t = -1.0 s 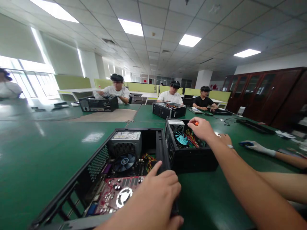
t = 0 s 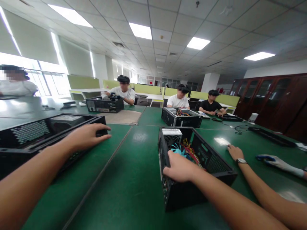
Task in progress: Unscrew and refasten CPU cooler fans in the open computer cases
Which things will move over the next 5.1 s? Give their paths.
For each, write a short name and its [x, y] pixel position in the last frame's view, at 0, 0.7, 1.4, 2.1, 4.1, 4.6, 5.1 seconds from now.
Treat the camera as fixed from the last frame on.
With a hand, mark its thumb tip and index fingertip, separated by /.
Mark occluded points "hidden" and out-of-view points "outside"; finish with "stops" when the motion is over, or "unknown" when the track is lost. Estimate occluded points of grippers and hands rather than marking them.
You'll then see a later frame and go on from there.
orange-handled screwdriver: hidden [183, 148] [177, 165] [171, 167] hidden hidden [175, 222]
black computer case with red graphics card: [48, 142] [61, 147] stops
black computer case with teal fan: [192, 163] [162, 192] [162, 192] [161, 195] [46, 166] [62, 161] [62, 161]
silver-framed computer case: [181, 118] [181, 118] [181, 118] [181, 118] [181, 118] [181, 118] [201, 150]
left hand: [114, 137]/[110, 132] [150, 197]/[151, 179] [157, 182]/[156, 185] [143, 149]/[140, 160] [36, 156]/[48, 161] [158, 168]/[156, 165] [193, 155]/[182, 149]
right hand: [165, 172]/[165, 163] [175, 155]/[177, 152] [179, 167]/[171, 165] [172, 171]/[163, 171] unknown

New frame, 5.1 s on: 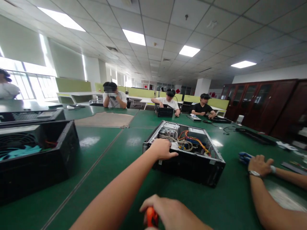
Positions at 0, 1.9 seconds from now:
orange-handled screwdriver: [152, 218] [197, 152]
silver-framed computer case: [185, 150] [159, 189]
left hand: [178, 155]/[169, 150] [156, 203]/[153, 184]
right hand: outside/[138, 217] [196, 157]/[190, 146]

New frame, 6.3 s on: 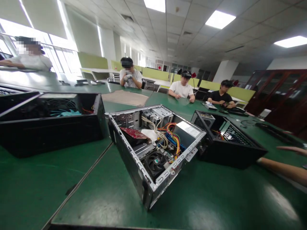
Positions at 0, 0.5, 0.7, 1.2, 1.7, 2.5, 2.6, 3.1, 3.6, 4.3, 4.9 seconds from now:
orange-handled screwdriver: hidden [192, 176] [188, 169] [146, 136] [174, 129] [167, 112] [182, 110] [184, 120] [188, 135] [192, 130] [189, 126]
silver-framed computer case: [153, 147] [153, 147] [154, 143] [143, 124] [142, 119] [126, 112] stops
black computer case with dark red-centered fan: [226, 141] [226, 141] [226, 141] [226, 141] [226, 141] [226, 141] [226, 141] [216, 139] [191, 156] [194, 151] [190, 148]

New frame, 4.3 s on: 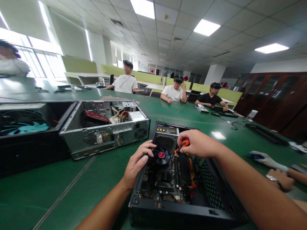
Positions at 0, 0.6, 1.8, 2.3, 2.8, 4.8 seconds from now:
orange-handled screwdriver: [182, 145] [178, 141] [160, 144] [268, 205] hidden [136, 129]
silver-framed computer case: [106, 127] [106, 127] [106, 127] [106, 127] [106, 127] [83, 125]
black computer case with dark red-centered fan: [182, 176] [175, 100] stops
left hand: [148, 156]/[153, 159] [147, 156]/[152, 158] [147, 156]/[153, 158] [138, 150]/[142, 145] [124, 147]/[130, 144] [151, 164]/[150, 170]
right hand: [182, 151]/[180, 147] [176, 142]/[172, 140] [162, 146]/[156, 142] [200, 174]/[190, 162] unknown

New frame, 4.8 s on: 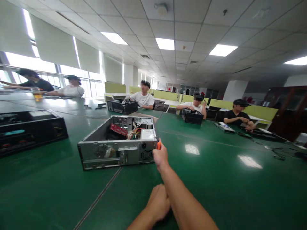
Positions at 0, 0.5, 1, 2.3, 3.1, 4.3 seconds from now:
orange-handled screwdriver: [159, 146] [151, 181] [183, 199] [184, 197] [185, 200] [184, 204]
silver-framed computer case: [120, 142] [106, 159] stops
left hand: [174, 190]/[173, 199] [179, 196]/[175, 196] [175, 177]/[168, 190] [174, 167]/[172, 184] [178, 171]/[177, 188] [180, 172]/[177, 189]
right hand: [153, 150]/[153, 139] [152, 181]/[148, 173] [177, 197]/[181, 187] [177, 199]/[181, 185] [177, 199]/[180, 186] [170, 206]/[181, 209]

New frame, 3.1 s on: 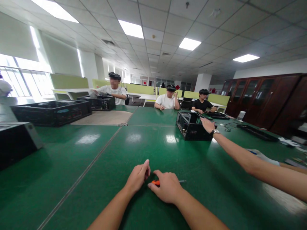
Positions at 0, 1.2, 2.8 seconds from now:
orange-handled screwdriver: [157, 183] [154, 187] [149, 214]
left hand: [149, 161]/[149, 176] [150, 161]/[150, 177] [139, 157]/[142, 172]
right hand: [149, 185]/[153, 174] [140, 193]/[153, 192] outside

